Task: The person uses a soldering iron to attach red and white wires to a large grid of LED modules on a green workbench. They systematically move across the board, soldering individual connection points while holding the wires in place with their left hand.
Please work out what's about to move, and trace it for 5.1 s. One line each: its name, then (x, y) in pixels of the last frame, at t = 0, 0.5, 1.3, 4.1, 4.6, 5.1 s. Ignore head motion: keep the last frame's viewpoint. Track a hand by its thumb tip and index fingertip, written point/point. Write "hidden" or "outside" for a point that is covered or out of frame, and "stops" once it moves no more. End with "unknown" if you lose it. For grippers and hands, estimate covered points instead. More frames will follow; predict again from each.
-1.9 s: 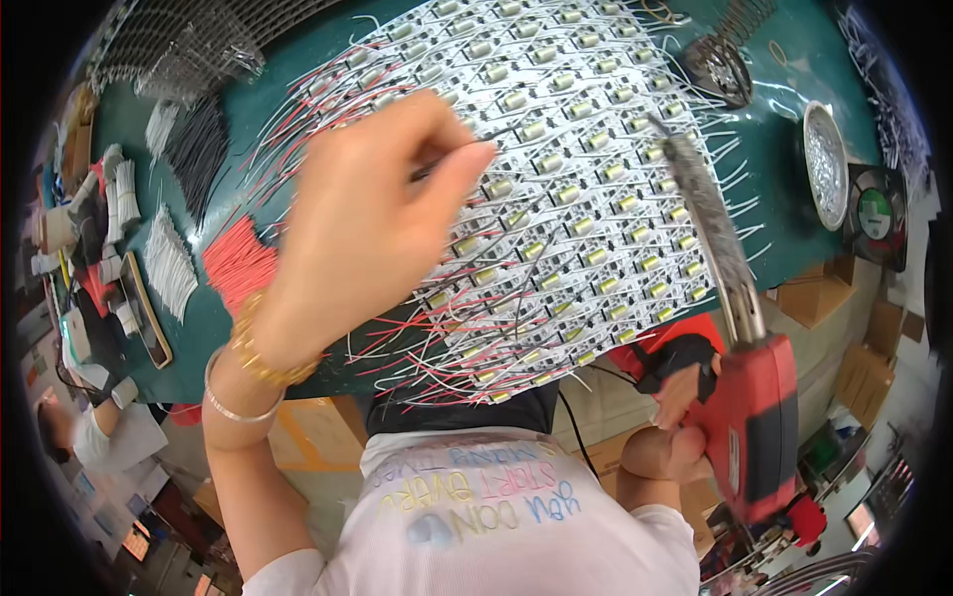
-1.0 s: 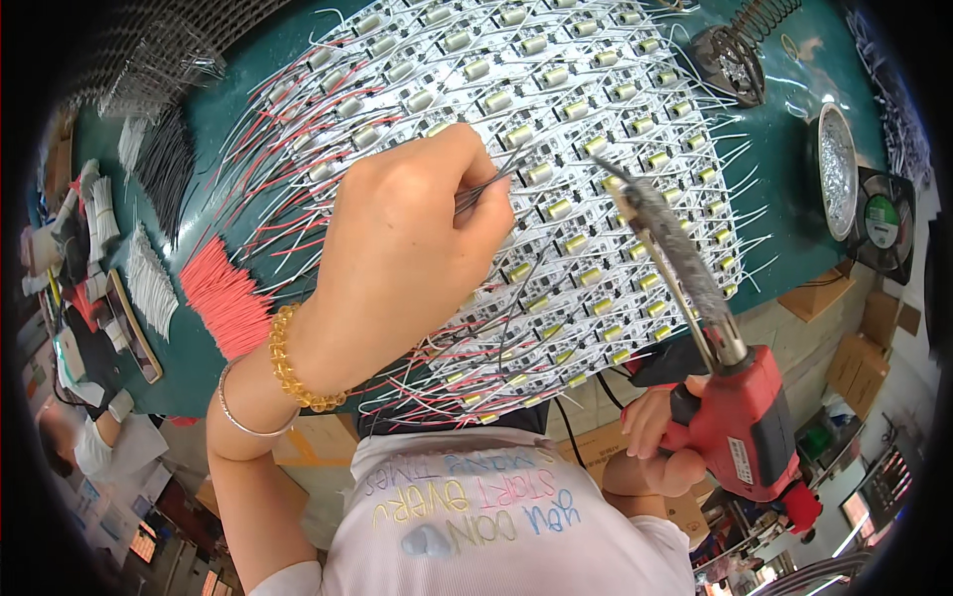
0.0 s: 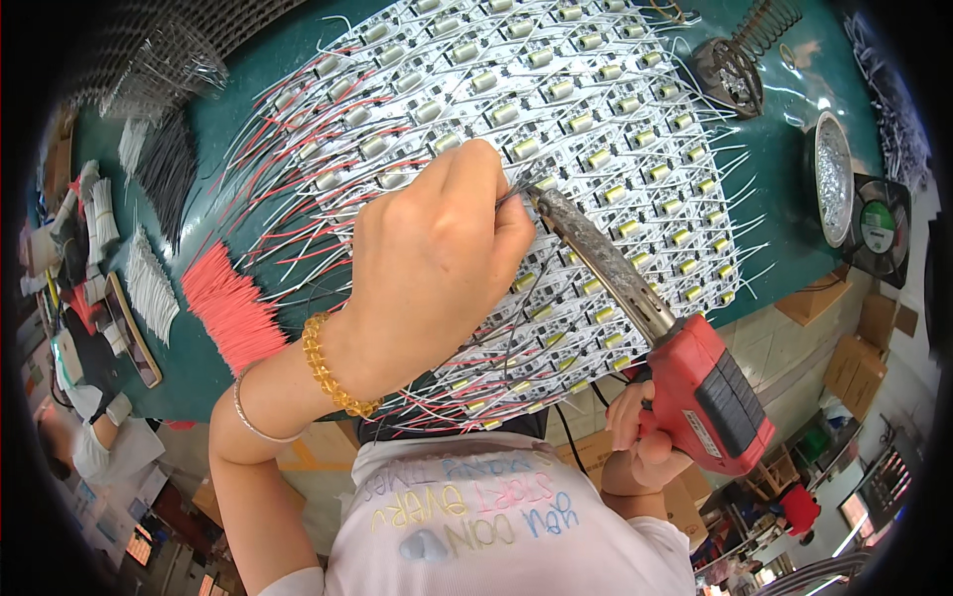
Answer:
red soldering gun: (681, 347) (702, 371) (745, 344) hidden hidden (714, 323)
bunch of black wires: (508, 192) (507, 191) (474, 115) (494, 163) (493, 163) (494, 155)
left hand: (500, 199)/(483, 201) (498, 199)/(481, 204) (454, 133)/(446, 138) (476, 165)/(471, 177) (470, 168)/(469, 176) (479, 165)/(470, 174)
right hand: (619, 417)/(628, 366) (679, 477)/(673, 374) (675, 453)/(714, 357) unknown

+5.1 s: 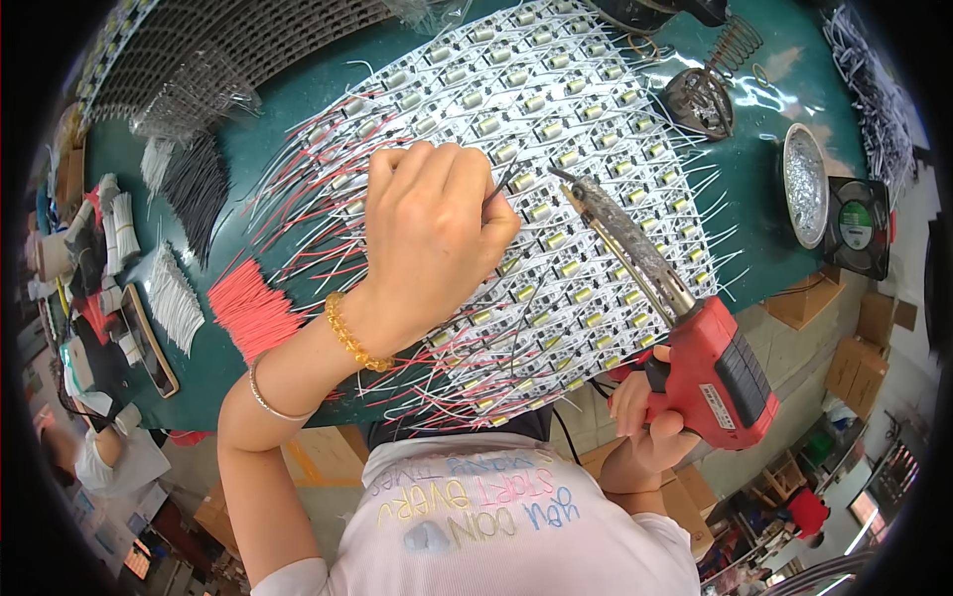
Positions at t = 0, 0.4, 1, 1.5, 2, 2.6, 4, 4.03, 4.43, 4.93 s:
red soldering gun: (695, 325) (720, 342) (708, 303) (711, 301) (669, 302) (676, 297) (717, 265) (717, 264) (691, 261) (675, 257)
bunch of black wires: (497, 186) (425, 147) (478, 159) (473, 166) (468, 174) (472, 173) hidden hidden (468, 128) (464, 137)
left hand: (485, 195)/(478, 203) (431, 154)/(423, 147) (475, 172)/(455, 180) (488, 163)/(470, 170) (476, 174)/(455, 188) (478, 169)/(462, 186) (469, 139)/(446, 149) (470, 139)/(447, 149) (457, 142)/(443, 151) (467, 145)/(450, 158)
right hand: (672, 426)/(667, 343) (674, 439)/(697, 347) (677, 415)/(677, 318) (678, 410)/(673, 315) (661, 413)/(663, 326) (656, 411)/(662, 327) (681, 384)/(677, 297) (681, 383)/(676, 297) (679, 377)/(668, 296) (668, 369)/(659, 300)

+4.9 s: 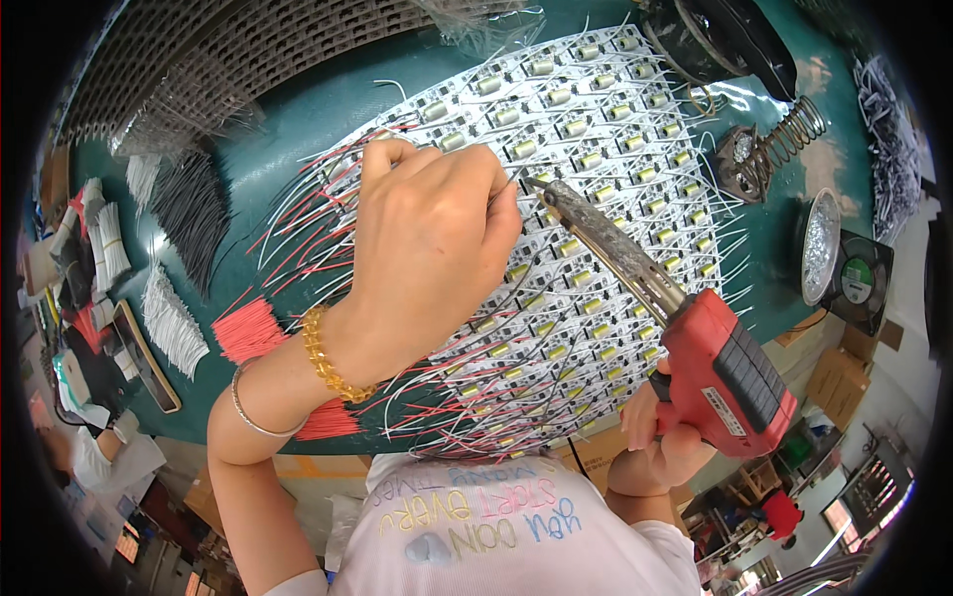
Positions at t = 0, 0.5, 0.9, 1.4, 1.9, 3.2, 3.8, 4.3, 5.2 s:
red soldering gun: (695, 319) (677, 311) (679, 316) (738, 335) (729, 294) (700, 285) (767, 322) (758, 331) (801, 329)
left hand: (507, 191)/(490, 209) (503, 183)/(494, 209) (491, 192)/(486, 211) (470, 168)/(463, 156) (491, 153)/(478, 161) (477, 159)/(474, 164) (487, 151)/(473, 143) (222, 216)/(210, 206) (448, 105)/(432, 97)
right hand: (678, 430)/(672, 350) (667, 420)/(667, 348) (675, 430)/(674, 349) (708, 462)/(713, 342) (701, 425)/(694, 321) (686, 417)/(682, 321) (731, 447)/(722, 335) (723, 440)/(710, 338) (741, 469)/(766, 338)

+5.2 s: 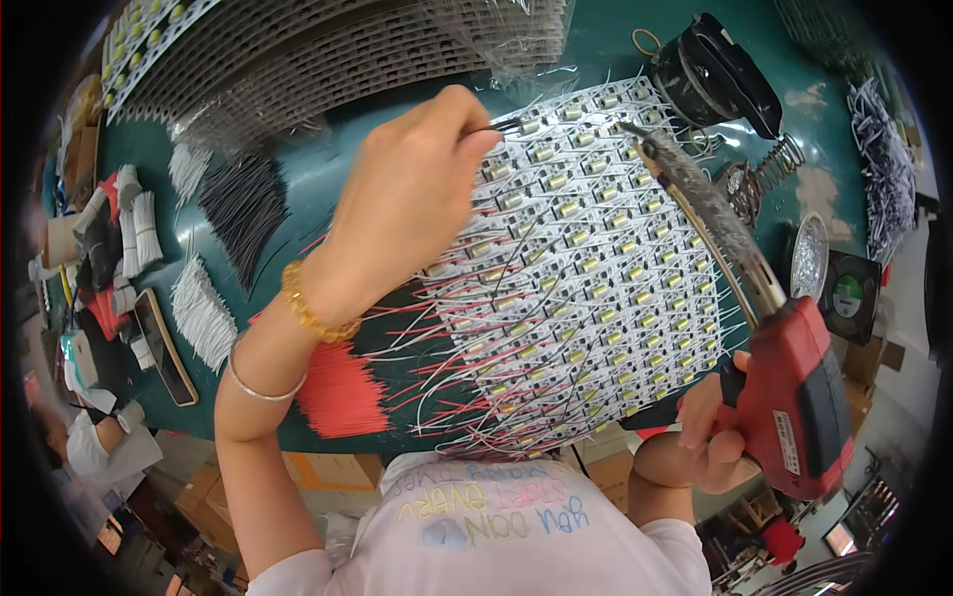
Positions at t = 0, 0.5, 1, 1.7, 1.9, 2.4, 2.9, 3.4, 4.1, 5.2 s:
red soldering gun: (783, 328) (757, 293) (753, 309) (799, 329) (747, 299) (709, 279) (685, 262) (676, 263) (704, 263) (712, 270)
bunch of black wires: (497, 127) (234, 228) (219, 228) (416, 173) (482, 149) (456, 165) (481, 181) (479, 180) (456, 168) hidden
left hand: (487, 140)/(474, 132) (253, 215)/(239, 216) (243, 212)/(235, 206) (457, 167)/(443, 171) (508, 148)/(488, 156) (495, 156)/(480, 157) (500, 164)/(481, 173) (498, 166)/(480, 174) (494, 170)/(492, 158) (504, 157)/(489, 165)
right hand: (737, 450)/(755, 340) (728, 408)/(737, 317) (722, 412)/(729, 330) (746, 442)/(772, 349) (723, 416)/(728, 335) (689, 397)/(689, 313) (692, 383)/(674, 316) (678, 377)/(669, 319) (694, 383)/(684, 297) (694, 381)/(701, 314)

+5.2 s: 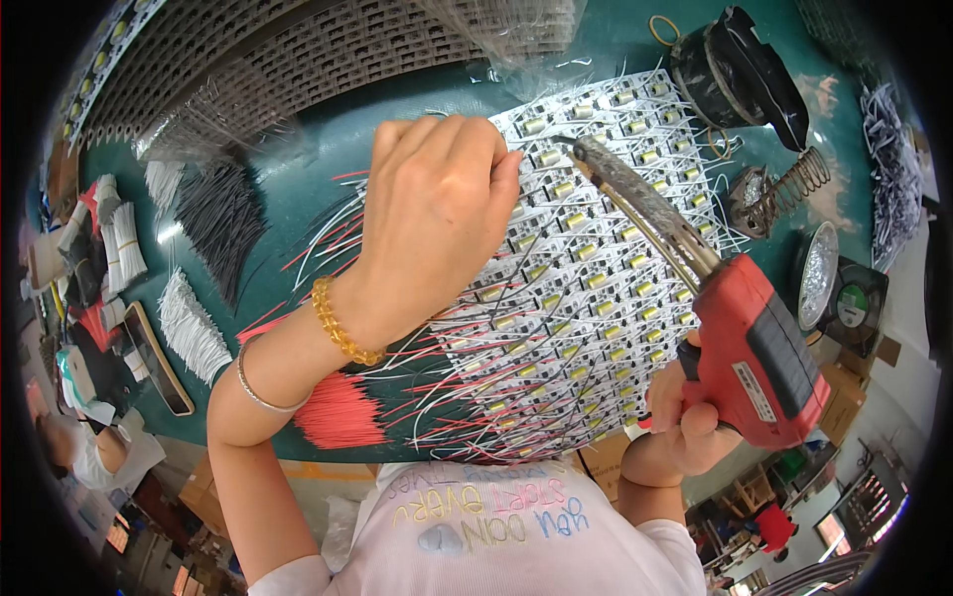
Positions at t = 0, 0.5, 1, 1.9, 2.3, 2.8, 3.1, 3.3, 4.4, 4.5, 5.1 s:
red soldering gun: (727, 289) (700, 243) (705, 240) (697, 243) (690, 241) (684, 240) (693, 248) (718, 272) (884, 414) (885, 417) (830, 404)
bunch of white wires: hidden hidden hidden hidden hidden hidden hidden hidden (186, 301) (186, 301) (156, 307)
left hand: (512, 159)/(495, 170) (498, 135)/(475, 137) (500, 133)/(476, 138) (494, 137)/(475, 134) (499, 139)/(483, 141) (494, 138)/(475, 136) (496, 141)/(480, 139) (494, 140)/(478, 138) (194, 312)/(178, 298) (195, 307)/(183, 295) (151, 313)/(151, 313)
right hand: (701, 407)/(710, 329) (684, 380)/(696, 299) (679, 368)/(697, 293) (660, 367)/(679, 299) (644, 356)/(677, 293) (673, 364)/(678, 301) (666, 368)/(680, 303) (682, 390)/(695, 316) (856, 449)/(834, 466) (853, 447)/(833, 463) (757, 466)/(803, 403)

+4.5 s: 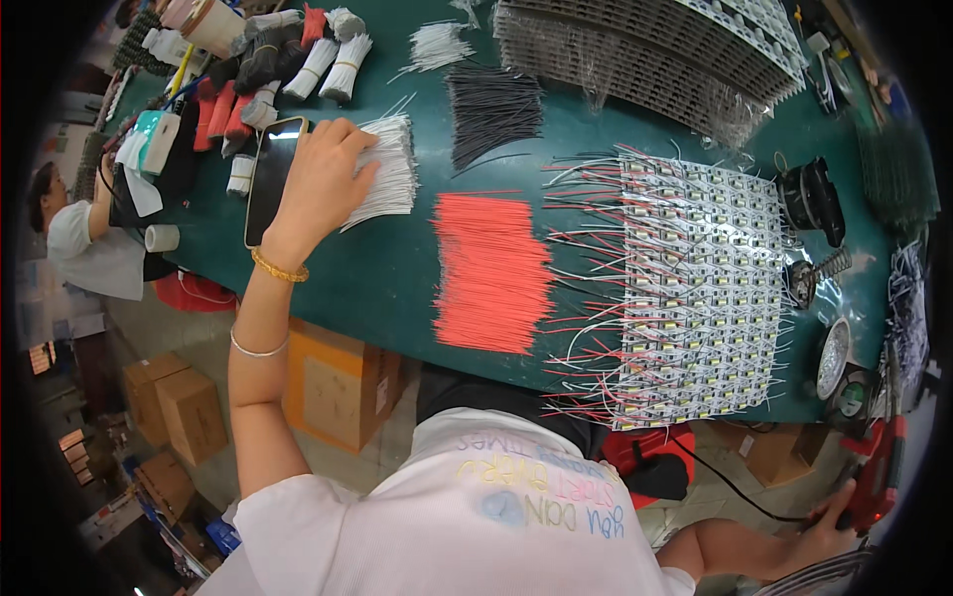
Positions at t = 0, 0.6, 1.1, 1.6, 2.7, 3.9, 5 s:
red soldering gun: (879, 454) (846, 399) (806, 300) (794, 297) (766, 295) (766, 323) (763, 312)
bunch of white wires: (375, 146) (380, 116) (705, 149) (689, 162) (678, 163) (679, 188) (684, 194)
left hand: (369, 161)/(370, 143) (361, 120)/(361, 120) (694, 149)/(689, 146) (689, 172)/(676, 165) (681, 173)/(666, 166) (679, 196)/(668, 189) (675, 199)/(670, 191)
right hand: (852, 480)/(832, 503) (799, 440)/(825, 410) (789, 356)/(782, 336) (787, 356)/(765, 328) (749, 352)/(743, 341) (743, 381)/(745, 359) (754, 370)/(743, 358)

